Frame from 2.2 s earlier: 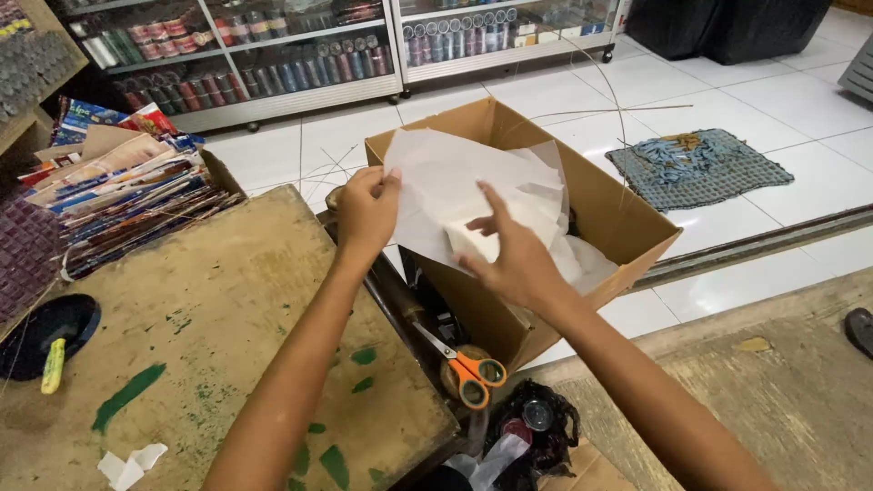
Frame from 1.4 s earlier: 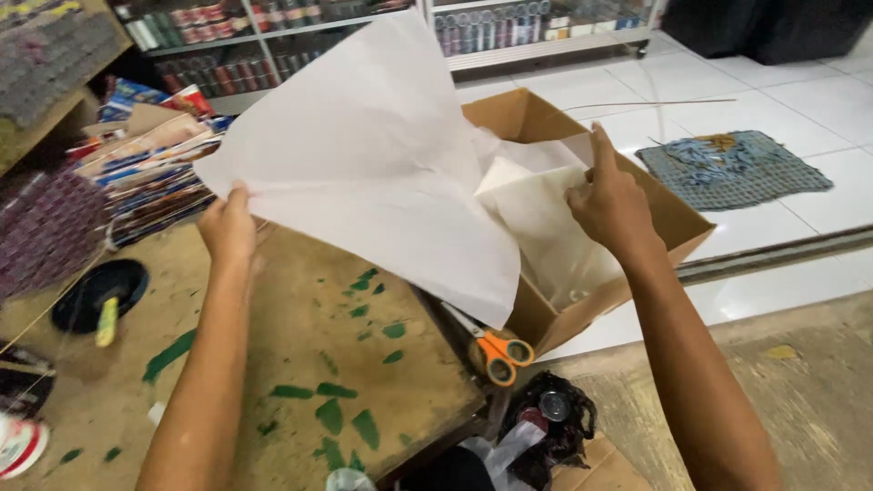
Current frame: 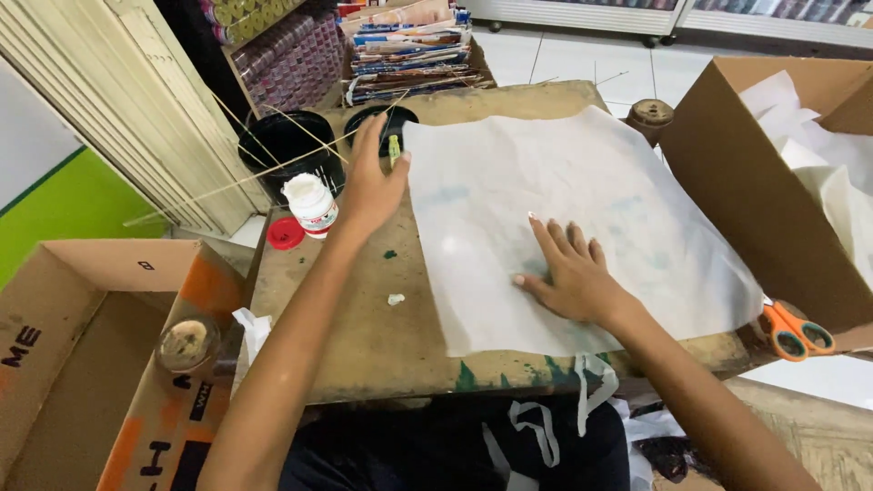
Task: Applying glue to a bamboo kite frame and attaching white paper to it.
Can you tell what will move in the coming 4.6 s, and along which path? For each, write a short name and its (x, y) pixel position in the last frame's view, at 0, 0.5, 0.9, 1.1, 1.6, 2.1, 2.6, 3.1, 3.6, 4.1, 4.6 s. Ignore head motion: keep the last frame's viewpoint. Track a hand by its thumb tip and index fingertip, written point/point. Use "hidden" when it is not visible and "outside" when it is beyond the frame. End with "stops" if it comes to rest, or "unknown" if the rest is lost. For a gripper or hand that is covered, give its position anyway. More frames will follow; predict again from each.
white translucent paper sheet: (559, 229) (567, 231) (534, 223) (534, 218) (524, 232) (508, 235) (500, 239) (493, 242) (504, 256) (495, 240) (495, 244)
left hand: (404, 158)/(384, 116) (467, 264)/(453, 217) (420, 253)/(407, 203) (423, 240)/(422, 206) (469, 290)/(443, 238) (441, 307)/(418, 246) (477, 289)/(452, 236) (469, 279)/(444, 226) (483, 297)/(465, 227) (490, 265)/(470, 208) (493, 263)/(472, 207)
right hand: (516, 280)/(531, 220) (482, 246)/(508, 197) (540, 282)/(547, 218) (535, 285)/(545, 235) (538, 284)/(548, 226) (529, 296)/(532, 242) (542, 268)/(547, 219) (557, 251)/(569, 202) (560, 284)/(571, 230) (533, 237)/(538, 195) (605, 205)/(628, 170)

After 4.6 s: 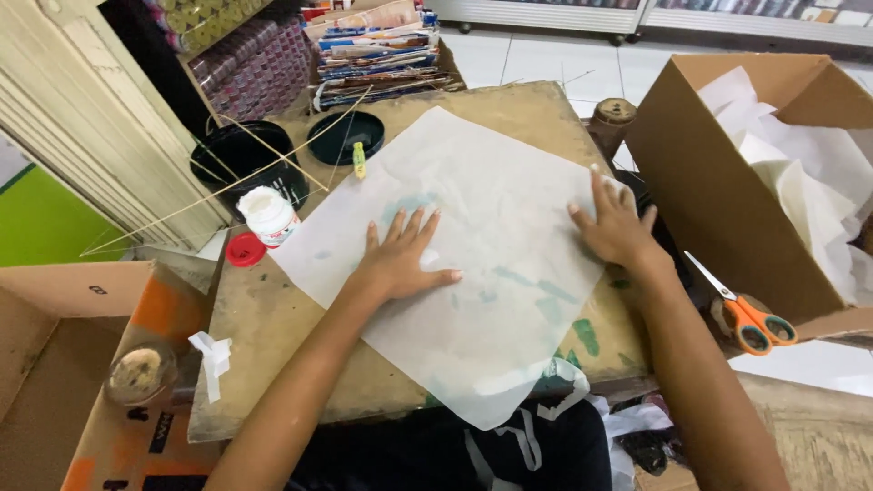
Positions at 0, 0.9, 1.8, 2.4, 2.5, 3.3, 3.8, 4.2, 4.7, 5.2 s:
white translucent paper sheet: (464, 252) (477, 247) (476, 244) (477, 245) (476, 247) (477, 244) (485, 253) (485, 266) (486, 274) (531, 263)
left hand: (461, 273)/(438, 215) (459, 262)/(438, 212) (458, 268)/(441, 221) (457, 265)/(440, 221) (455, 262)/(439, 221) (450, 256)/(440, 217) (405, 256)/(412, 233) (422, 313)/(426, 279) (441, 364)/(451, 325) (416, 285)/(417, 233)
right hand: (571, 207)/(593, 171) (524, 231)/(538, 190) (498, 251)/(502, 204) (497, 250)/(501, 204) (497, 250)/(501, 203) (497, 275)/(488, 217) (519, 413)/(468, 340) (506, 427)/(474, 359) (502, 396)/(485, 352) (588, 249)/(623, 171)

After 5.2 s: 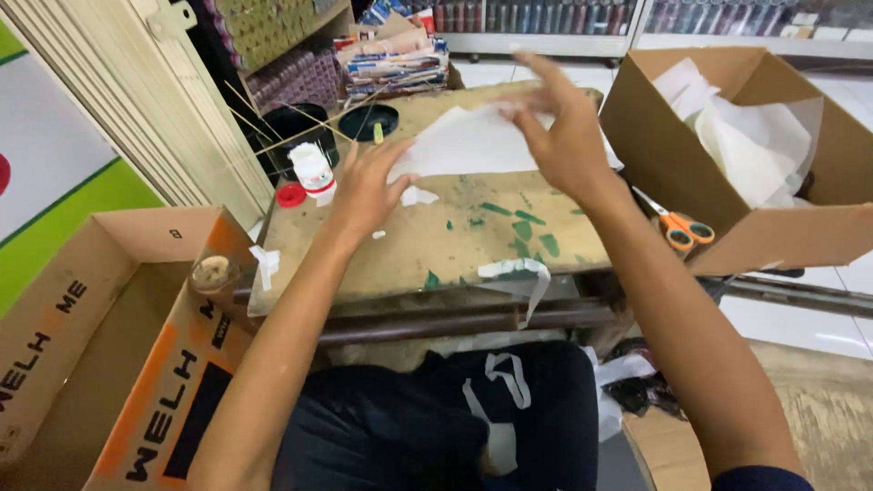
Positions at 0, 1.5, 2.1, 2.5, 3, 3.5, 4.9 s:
white translucent paper sheet: (484, 139) (455, 64) (479, 105) (479, 106) (478, 92) (465, 115) (491, 175)
left hand: (414, 178)/(414, 139) outside (425, 135)/(423, 112) (420, 150)/(416, 133) (425, 115)/(434, 100) (424, 130)/(424, 115) (456, 213)/(432, 189)
right hand: (506, 106)/(514, 49) (432, 83)/(429, 38) (442, 115)/(438, 89) (452, 133)/(447, 115) (487, 137)/(472, 109) (484, 137)/(476, 103) (483, 200)/(478, 169)

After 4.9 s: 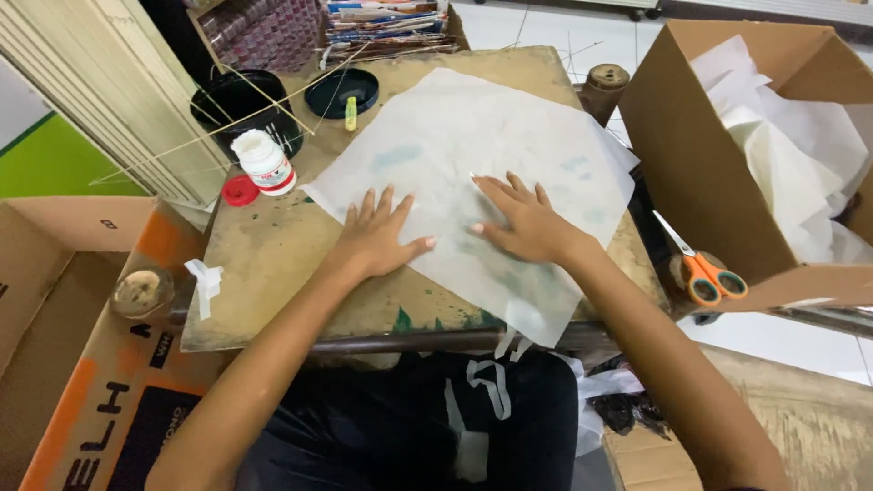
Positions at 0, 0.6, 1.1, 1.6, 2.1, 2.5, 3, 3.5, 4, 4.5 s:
white translucent paper sheet: (484, 191) (476, 198) (480, 198) (481, 193) (473, 196) (473, 198) (468, 200) (466, 205) (467, 202) (466, 195)
left hand: (437, 239)/(411, 199) (418, 227)/(394, 187) (417, 237)/(397, 181) (409, 208)/(393, 158) (381, 237)/(355, 182) (417, 202)/(400, 166) (415, 207)/(400, 172) (412, 222)/(395, 179) stops
right hand: (472, 226)/(469, 181) (462, 225)/(469, 188) (449, 217)/(459, 177) (431, 205)/(449, 168) (453, 180)/(461, 146) (452, 181)/(460, 149) (447, 182)/(454, 150) (450, 175)/(461, 141) stops

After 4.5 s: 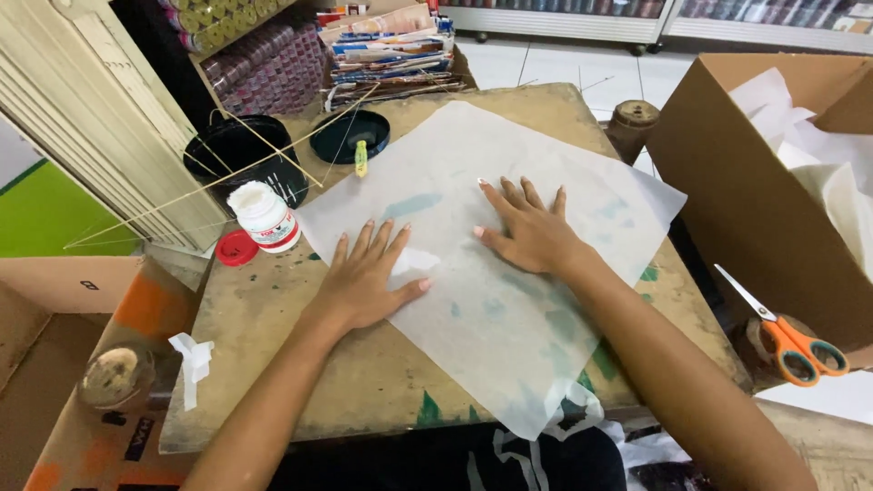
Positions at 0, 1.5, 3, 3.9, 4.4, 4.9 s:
bamboo kite frame with string: (239, 172) (239, 172) (312, 189) (470, 55) (455, 70) (465, 94)
left hand: (432, 282)/(407, 231) (325, 207)/(325, 179) (165, 100)/(141, 44) (362, 129)/(370, 138) (428, 163)/(438, 170) (438, 168)/(454, 183)
right hand: (474, 227)/(481, 187) (406, 203)/(409, 148) (472, 114)/(469, 43) (608, 12)/outside (482, 62)/(509, 13) (468, 53)/outside

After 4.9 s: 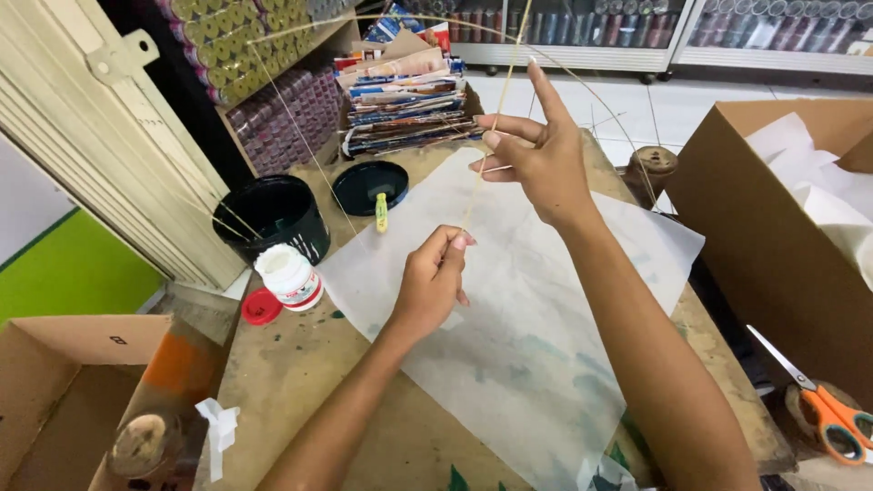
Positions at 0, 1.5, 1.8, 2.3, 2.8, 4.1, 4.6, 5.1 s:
bamboo kite frame with string: (484, 161) (481, 223) (483, 226) (483, 224) (484, 228) (488, 227) (488, 222) (486, 219)
left hand: (461, 240)/(476, 251) (473, 286)/(475, 296) (482, 295)/(481, 309) (483, 302)/(484, 318) (480, 295)/(478, 307) (489, 297)/(471, 318) (479, 307)/(463, 327) (477, 305)/(463, 326)
right hand: (489, 133)/(535, 64) (480, 194)/(504, 136) (483, 193)/(511, 140) (480, 201)/(517, 145) (484, 188)/(519, 147) (488, 206)/(518, 148) (484, 206)/(513, 148) (492, 214)/(499, 145)

